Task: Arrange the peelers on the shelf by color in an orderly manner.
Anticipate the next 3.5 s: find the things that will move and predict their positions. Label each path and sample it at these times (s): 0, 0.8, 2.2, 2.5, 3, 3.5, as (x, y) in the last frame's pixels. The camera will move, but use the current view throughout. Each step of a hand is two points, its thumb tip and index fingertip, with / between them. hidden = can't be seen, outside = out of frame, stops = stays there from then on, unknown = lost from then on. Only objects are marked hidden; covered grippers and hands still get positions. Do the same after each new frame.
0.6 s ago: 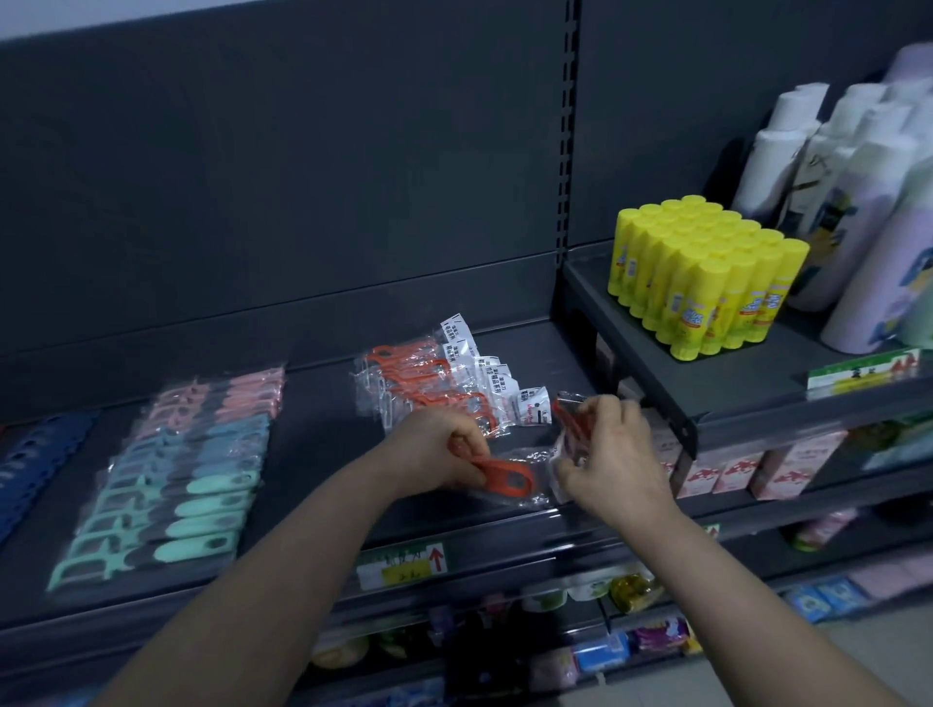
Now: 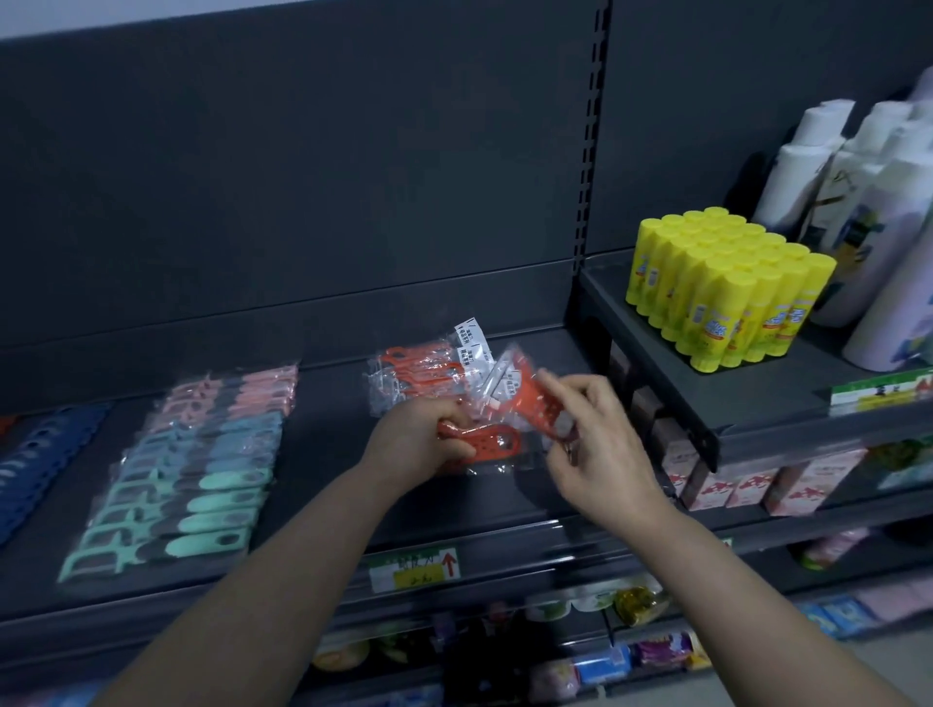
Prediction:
orange peeler in clear wrapper: (478, 442) (448, 496) stops
orange peeler in clear wrapper: (529, 396) (445, 457) (434, 453) stops
bunch of wrapped orange peelers: (430, 375) (423, 381) (417, 368) (412, 380) (413, 384) (407, 389)
left hand: (476, 451)/(474, 437) (421, 409)/(423, 392) (414, 379)/(419, 362) (418, 415)/(426, 405) (423, 390)/(418, 362) (399, 375)/(398, 354)
right hand: (558, 444)/(539, 368) (446, 473)/(472, 396) (460, 393)/(466, 360) (442, 460)/(457, 406) (435, 453)/(453, 398) (469, 422)/(467, 403)

